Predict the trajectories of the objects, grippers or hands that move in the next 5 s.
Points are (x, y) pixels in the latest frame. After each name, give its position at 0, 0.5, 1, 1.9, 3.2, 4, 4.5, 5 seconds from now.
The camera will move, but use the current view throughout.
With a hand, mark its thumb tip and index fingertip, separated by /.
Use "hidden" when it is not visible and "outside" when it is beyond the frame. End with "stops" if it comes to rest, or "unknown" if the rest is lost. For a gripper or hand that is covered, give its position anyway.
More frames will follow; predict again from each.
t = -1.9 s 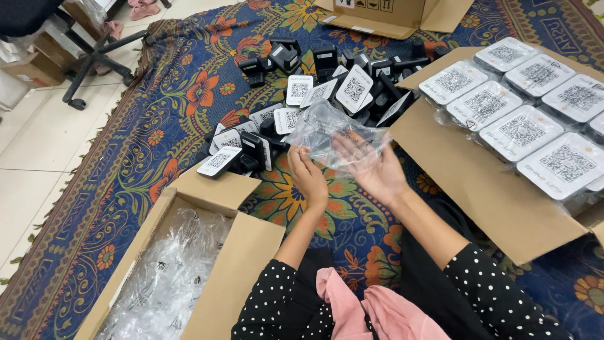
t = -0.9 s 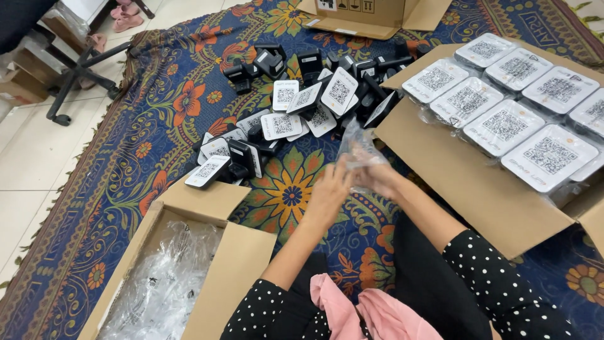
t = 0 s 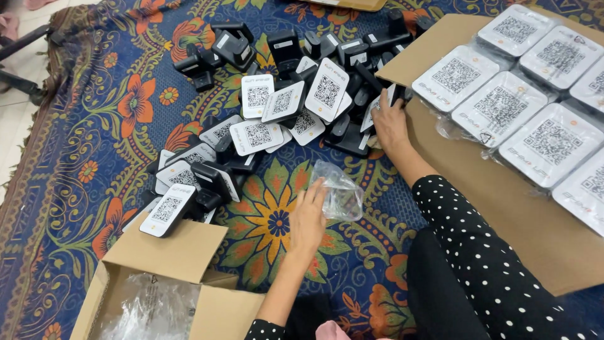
clear plastic bag: (337, 192) (334, 203) (297, 214) (294, 217) (330, 161) (307, 188) (295, 208) (311, 210)
black and white QR code device: (377, 109) (371, 132) (329, 171) (345, 234) (327, 193) (330, 192) (315, 206) (317, 205)
left hand: (316, 214)/(326, 189) (312, 219)/(314, 199) (270, 221)/(271, 199) (296, 239)/(316, 198) (320, 248)/(331, 241) (344, 262)/(344, 247) (368, 236)/(359, 213) (367, 258)/(376, 242)
right hand: (384, 120)/(381, 112) (369, 134)/(363, 130) (365, 176)/(367, 155) (361, 225)/(365, 208) (367, 203)/(360, 207) (365, 214)/(357, 199) (356, 226)/(349, 207) (350, 224)/(344, 217)

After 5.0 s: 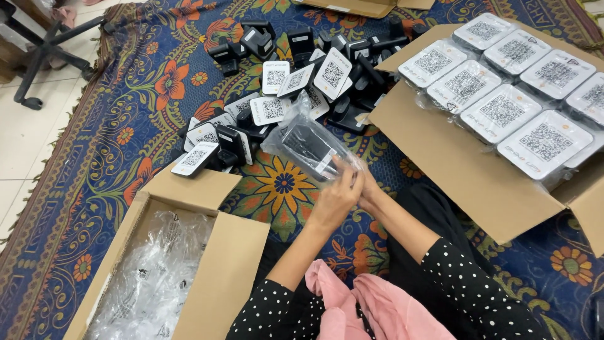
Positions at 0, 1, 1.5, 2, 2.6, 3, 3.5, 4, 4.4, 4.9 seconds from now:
clear plastic bag: (307, 142) (329, 198) (329, 175) (331, 176) (337, 177) (340, 181) (354, 137) outside outside outside
black and white QR code device: (312, 149) (334, 204) (336, 189) (336, 189) (339, 186) (340, 187) (354, 138) outside outside outside
left hand: (349, 186)/(357, 169) (326, 165)/(326, 162) (312, 181)/(284, 154) (318, 161)/(321, 162) (330, 166)/(322, 160) (345, 175)/(336, 162) (328, 134)/(335, 143) (556, 84)/(530, 92) (598, 95)/(600, 73) outside
right hand: (338, 160)/(333, 157) (329, 192)/(326, 192) (353, 170)/(353, 130) (332, 159)/(323, 142) (331, 166)/(326, 158) (336, 171)/(331, 168) (369, 142)/(379, 124) outside outside outside

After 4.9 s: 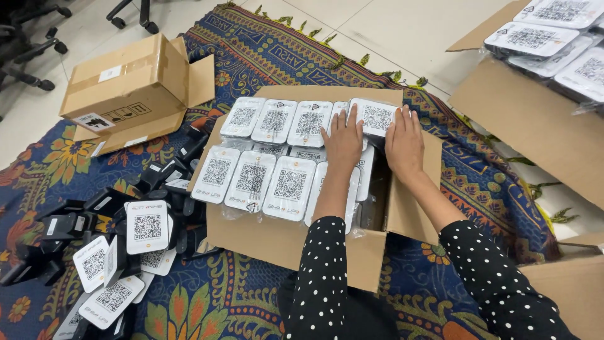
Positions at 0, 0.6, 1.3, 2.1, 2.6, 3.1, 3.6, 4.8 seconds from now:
black and white QR code device: (113, 260) (113, 260) (113, 260) (103, 252) (116, 272) outside outside outside
black and white QR code device: (147, 227) (147, 227) (147, 227) (142, 232) (144, 261) outside outside outside
black and white QR code device: hidden hidden hidden hidden (134, 243) (193, 336) outside outside
left hand: (361, 122)/(353, 105) (210, 224)/(195, 210) (129, 326)/(100, 321) (111, 269)/(103, 261) (114, 283)/(117, 282) outside outside outside
right hand: (392, 124)/(400, 109) (239, 206)/(235, 187) (146, 304)/(119, 276) (155, 257)/(133, 204) (163, 284)/(140, 228) outside/(138, 319) outside/(198, 317) outside

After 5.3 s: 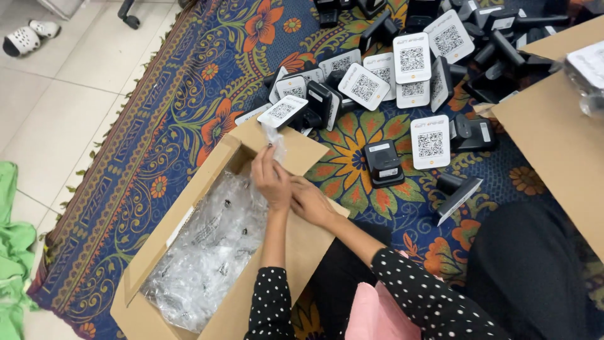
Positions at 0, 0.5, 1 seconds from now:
clear plastic bag: (275, 151) (441, 178) (457, 189)
left hand: (271, 160)/(271, 147) (440, 161)/(442, 134) (430, 163)/(429, 157)
right hand: (291, 201)/(283, 190) (440, 181)/(445, 164) (486, 175)/(488, 178)

